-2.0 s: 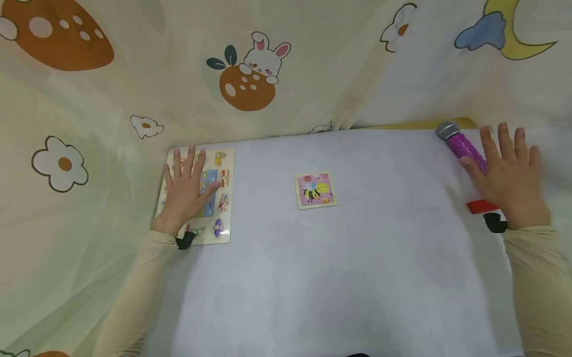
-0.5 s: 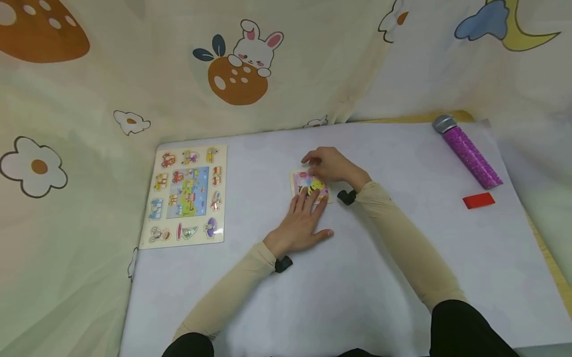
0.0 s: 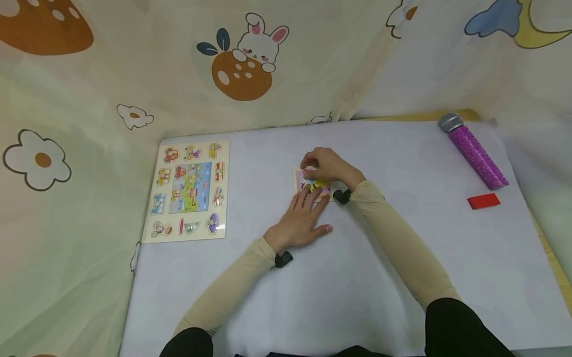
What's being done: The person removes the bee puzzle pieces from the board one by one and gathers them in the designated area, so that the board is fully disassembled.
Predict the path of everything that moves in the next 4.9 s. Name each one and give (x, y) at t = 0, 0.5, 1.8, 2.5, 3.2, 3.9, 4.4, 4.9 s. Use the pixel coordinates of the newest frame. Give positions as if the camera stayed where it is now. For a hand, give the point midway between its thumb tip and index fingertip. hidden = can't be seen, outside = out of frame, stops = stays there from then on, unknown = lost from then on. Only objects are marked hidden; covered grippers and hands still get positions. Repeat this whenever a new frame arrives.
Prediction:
pink corner puzzle piece with flower: (303, 176) (301, 175) (301, 174) (298, 175) (332, 159) (363, 153) stops
right hand: (305, 173) (306, 172) (304, 173) (301, 174) (336, 158) (368, 151) (369, 152) (367, 148)

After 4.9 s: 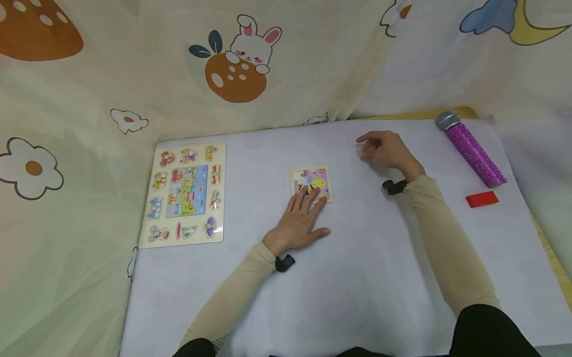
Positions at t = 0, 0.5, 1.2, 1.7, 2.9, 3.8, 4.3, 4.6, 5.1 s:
pink edge puzzle piece: (310, 175) (310, 175) (310, 174) (310, 173) (339, 160) (376, 152) stops
right hand: (363, 148) (318, 170) (314, 173) (313, 174) (343, 160) (383, 151) (384, 150) (384, 150) (375, 151)

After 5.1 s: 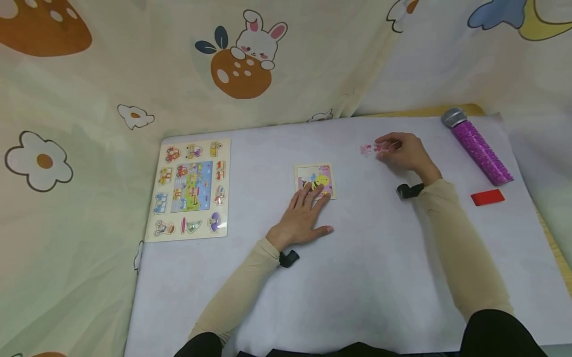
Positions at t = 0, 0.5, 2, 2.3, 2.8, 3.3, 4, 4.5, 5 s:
pink corner puzzle piece with yellow tab: (325, 172) (325, 172) (325, 171) (325, 170) (325, 169) (323, 170) (354, 153) (395, 145) (402, 147)
right hand: (380, 148) (333, 168) (329, 170) (329, 170) (329, 170) (329, 169) (360, 150) (402, 139) (411, 142)

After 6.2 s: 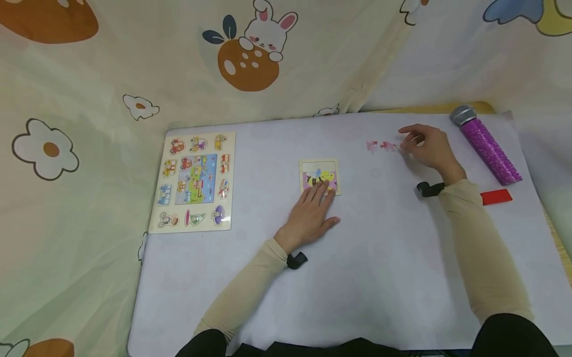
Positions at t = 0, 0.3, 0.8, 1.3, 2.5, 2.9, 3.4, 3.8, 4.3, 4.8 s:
bee tail puzzle piece: (309, 178) (309, 178) (309, 178) (309, 178) (310, 177) (310, 176) (313, 170) (338, 163) (369, 157) (375, 160)
right hand: (404, 137) (372, 144) (325, 161) (314, 173) (314, 176) (313, 177) (317, 171) (344, 162) (375, 158) (381, 159)

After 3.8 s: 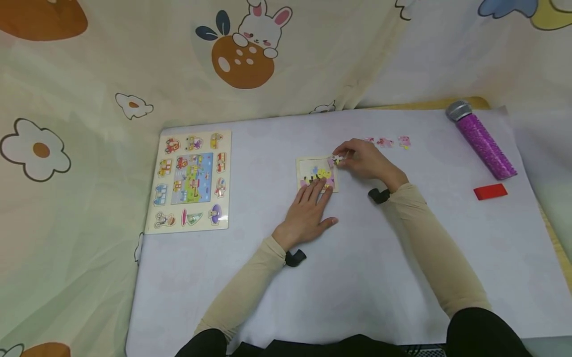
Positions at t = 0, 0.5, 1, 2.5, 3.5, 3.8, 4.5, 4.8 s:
bee tail puzzle piece: (335, 161) (366, 154) (372, 156) hidden (370, 157) stops
right hand: (340, 160) (372, 155) (378, 156) (337, 160) (319, 169) stops

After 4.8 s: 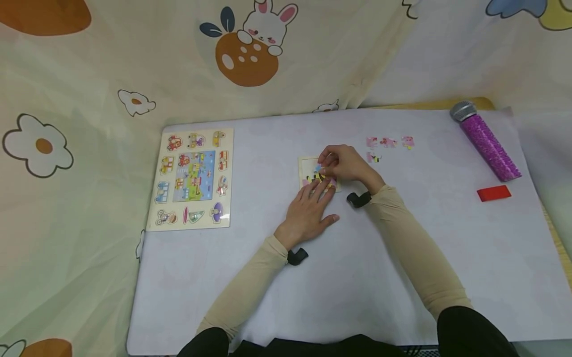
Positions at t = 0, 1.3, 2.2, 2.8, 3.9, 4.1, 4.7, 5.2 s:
bee wing and stripes puzzle piece: (321, 170) (368, 152) (394, 154) stops
right hand: (323, 166) (372, 149) (401, 153) (399, 156) (346, 166) (336, 170) stops

